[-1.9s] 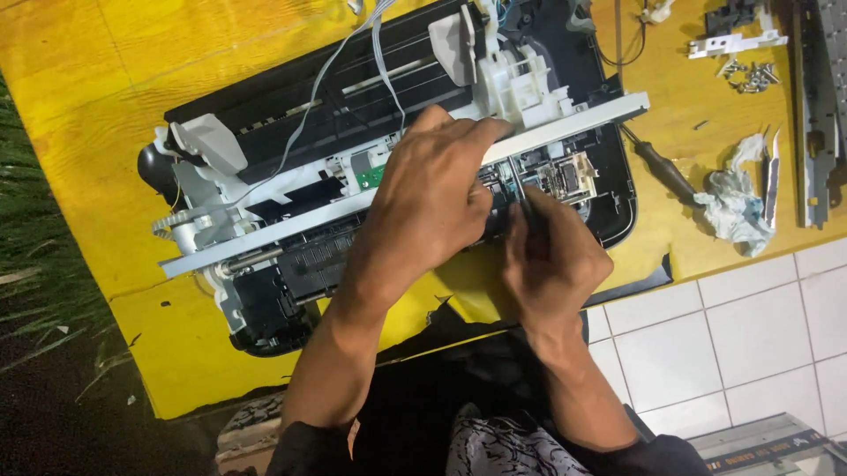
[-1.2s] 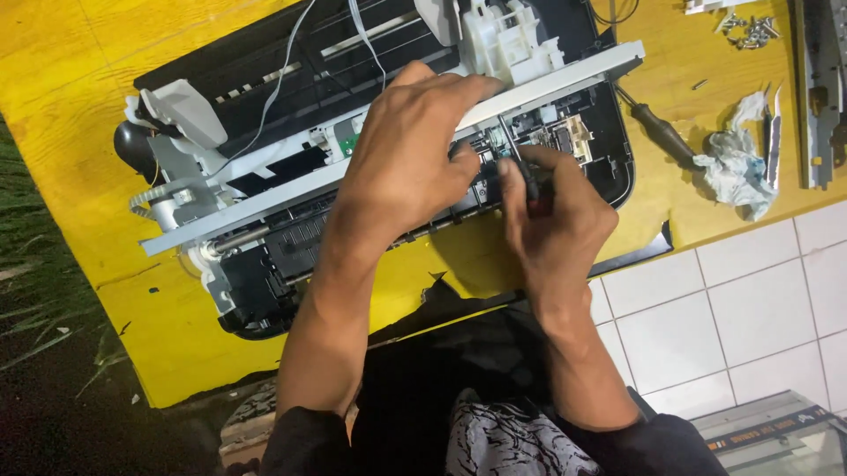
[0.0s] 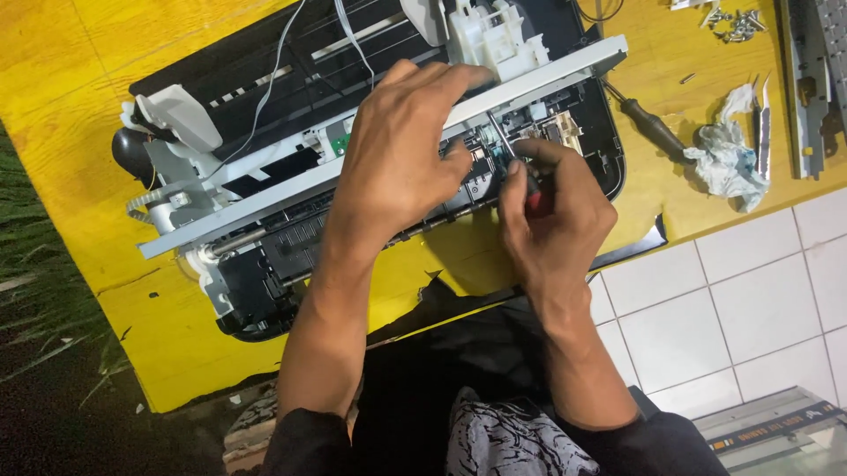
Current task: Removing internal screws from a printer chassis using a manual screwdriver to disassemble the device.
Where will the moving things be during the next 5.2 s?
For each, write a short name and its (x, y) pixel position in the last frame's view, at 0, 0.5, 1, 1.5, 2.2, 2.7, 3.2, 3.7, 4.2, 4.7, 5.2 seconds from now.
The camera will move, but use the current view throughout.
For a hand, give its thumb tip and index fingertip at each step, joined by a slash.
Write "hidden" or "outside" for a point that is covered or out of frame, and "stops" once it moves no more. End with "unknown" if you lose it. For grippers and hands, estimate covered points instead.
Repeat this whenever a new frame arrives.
left hand: (461, 141)/(486, 75) (460, 141)/(485, 75) (462, 142)/(484, 72) (455, 143)/(470, 80) (458, 133)/(479, 81) (456, 134)/(480, 82) (455, 135)/(475, 80) (461, 131)/(476, 66) (450, 149)/(464, 26) (434, 134)/(456, 38) (453, 143)/(461, 33)
right hand: (524, 161)/(521, 148) (508, 160)/(512, 149) (513, 164)/(518, 152) (513, 166)/(513, 140) (534, 157)/(525, 136) (522, 159)/(509, 148) (524, 163)/(512, 153) (527, 161)/(519, 152) (522, 169)/(518, 162) (524, 170)/(520, 170) (520, 173)/(518, 172)

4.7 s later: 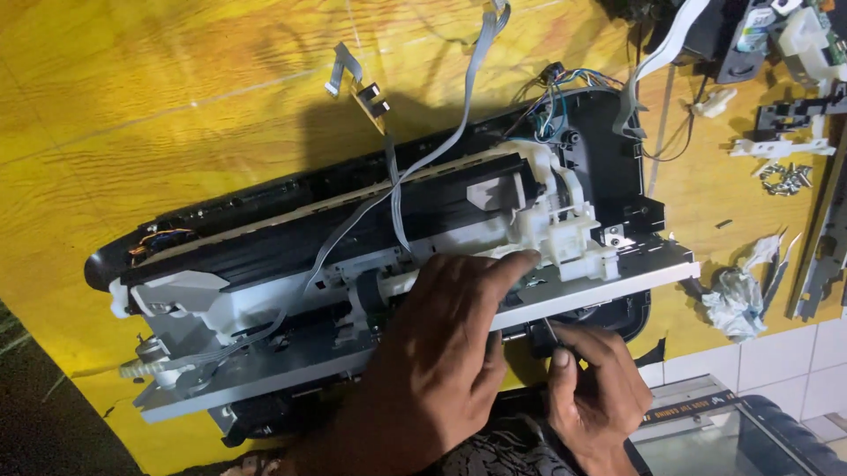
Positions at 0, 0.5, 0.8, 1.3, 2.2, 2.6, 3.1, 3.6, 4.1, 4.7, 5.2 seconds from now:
red and black screwdriver: (562, 350) (559, 352) (565, 350) (577, 372) (592, 402) (574, 432) (566, 429) (620, 419) (641, 425) (774, 213) (819, 228)
small silver screw: hidden hidden hidden hidden (564, 349) (542, 384) (574, 391) (604, 398) hidden hidden hidden
left hand: (488, 337)/(533, 260) (501, 330)/(539, 251) (504, 332)/(551, 240) (503, 323)/(547, 254) (525, 419)/(543, 384) (502, 394)/(517, 358) (529, 385)/(531, 363) (588, 404)/(584, 392) (602, 389)/(604, 383) (610, 439)/(613, 397) (595, 435)/(601, 401)
right hand: (567, 351)/(557, 331) (562, 354)/(555, 333) (570, 358)/(562, 333) (582, 377)/(577, 353) (601, 404)/(588, 384) (576, 435)/(561, 412) (563, 428)/(554, 409) (592, 407)/(609, 393) (602, 395)/(617, 390) (740, 199)/(758, 193) (776, 215)/(811, 211)

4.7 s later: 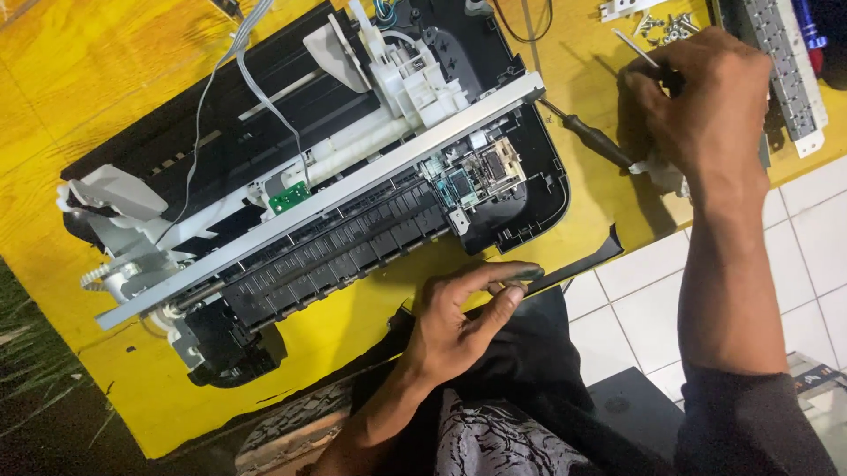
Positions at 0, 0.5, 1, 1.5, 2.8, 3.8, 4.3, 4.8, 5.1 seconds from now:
red and black screwdriver: (667, 75) (693, 62) (421, 287) (333, 301) (324, 288) (318, 287) (327, 291) (317, 294) (329, 284)
left hand: (519, 293)/(529, 266) (509, 297)/(521, 274) (407, 272)/(423, 265) (310, 280)/(327, 274) (297, 263)/(306, 264) (298, 263)/(313, 258) (248, 237)/(239, 207) (253, 256)/(256, 212) (259, 262)/(256, 211)
right hand: (633, 74)/(644, 62) (652, 66)/(677, 49) (429, 330)/(431, 286) (358, 337)/(350, 311) (334, 323)/(343, 292) (331, 314)/(336, 336) (335, 299)/(337, 323) (321, 303)/(337, 336) (325, 299)/(359, 330)

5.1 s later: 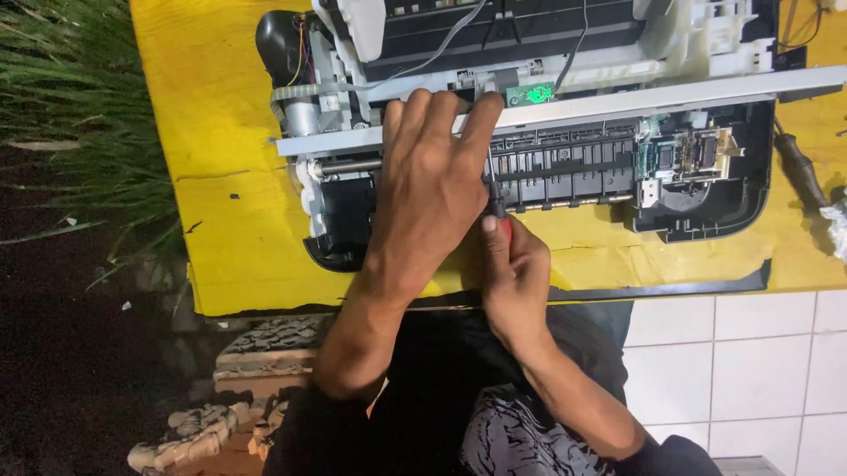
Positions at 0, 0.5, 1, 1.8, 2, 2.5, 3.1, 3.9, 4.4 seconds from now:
left hand: (446, 154)/(490, 98) (462, 160)/(488, 102) (450, 148)/(490, 103) (445, 141)/(481, 117) (457, 136)/(483, 111) (499, 273)/(485, 251) (507, 267)/(516, 275) (492, 237)/(499, 309) (499, 247)/(486, 269)
right hand: (489, 219)/(506, 263) (499, 203)/(479, 195) (497, 212)/(504, 175) (499, 197)/(505, 172) (493, 196)/(506, 159) (486, 188)/(482, 167) (474, 186)/(491, 171) (459, 175)/(470, 185) (461, 174)/(466, 184)

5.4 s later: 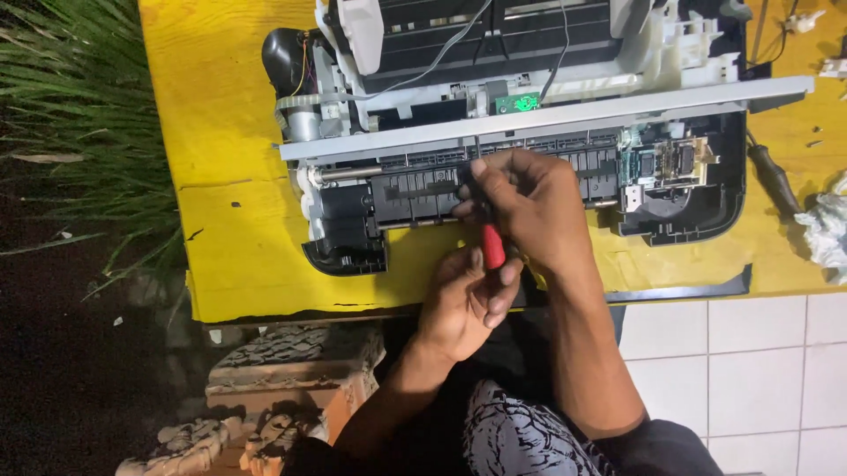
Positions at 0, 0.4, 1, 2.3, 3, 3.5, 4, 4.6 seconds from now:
red and black screwdriver: (484, 208) (482, 205) (485, 208) (481, 210) (481, 208) (479, 206) (477, 207) (461, 205)
left hand: (481, 246)/(501, 264) (503, 256)/(498, 245) (494, 250)/(501, 252) (479, 252)/(498, 255) (481, 246)/(498, 253) (476, 249)/(495, 255) (474, 247)/(490, 258) (457, 234)/(485, 257)
right hand: (464, 167)/(461, 176) (460, 176)/(456, 185) (474, 173)/(464, 183) (463, 169)/(460, 180) (453, 167)/(463, 170) (452, 160)/(456, 170) (458, 160)/(460, 169) (460, 160)/(470, 158)

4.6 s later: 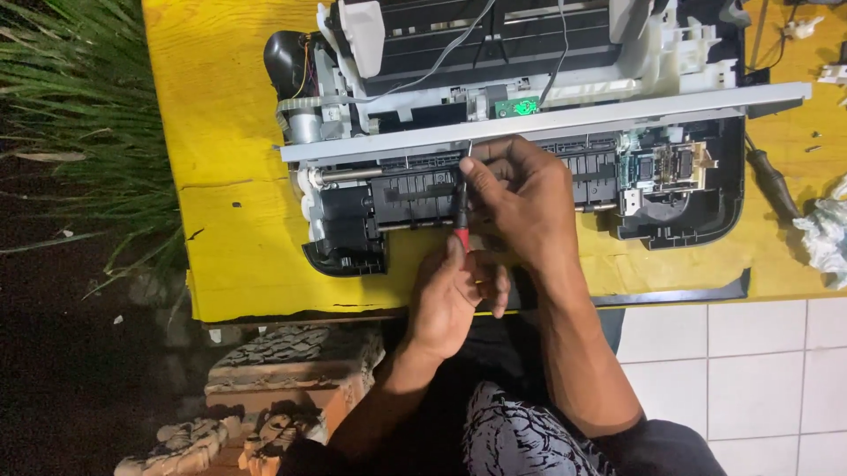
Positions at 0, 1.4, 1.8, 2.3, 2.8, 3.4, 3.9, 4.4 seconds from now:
red and black screwdriver: (462, 208) (443, 244) (459, 242) (551, 240) (550, 240) (528, 239) (475, 226) (385, 219)
small silver screw: hidden hidden (494, 147) (755, 171) hidden hidden hidden hidden
left hand: (457, 236)/(485, 259) (441, 273)/(484, 272) (459, 275)/(495, 273) (553, 274)/(571, 280) (557, 277)/(564, 279) (531, 275)/(549, 281) (471, 264)/(485, 294) (344, 227)/(345, 235)
right hand: (461, 164)/(470, 161) (478, 149)/(492, 161) (491, 154)/(505, 157) (749, 173)/(763, 169) (823, 142)/(833, 130) outside/(842, 177) (477, 249)/(463, 253) (383, 253)/(377, 248)

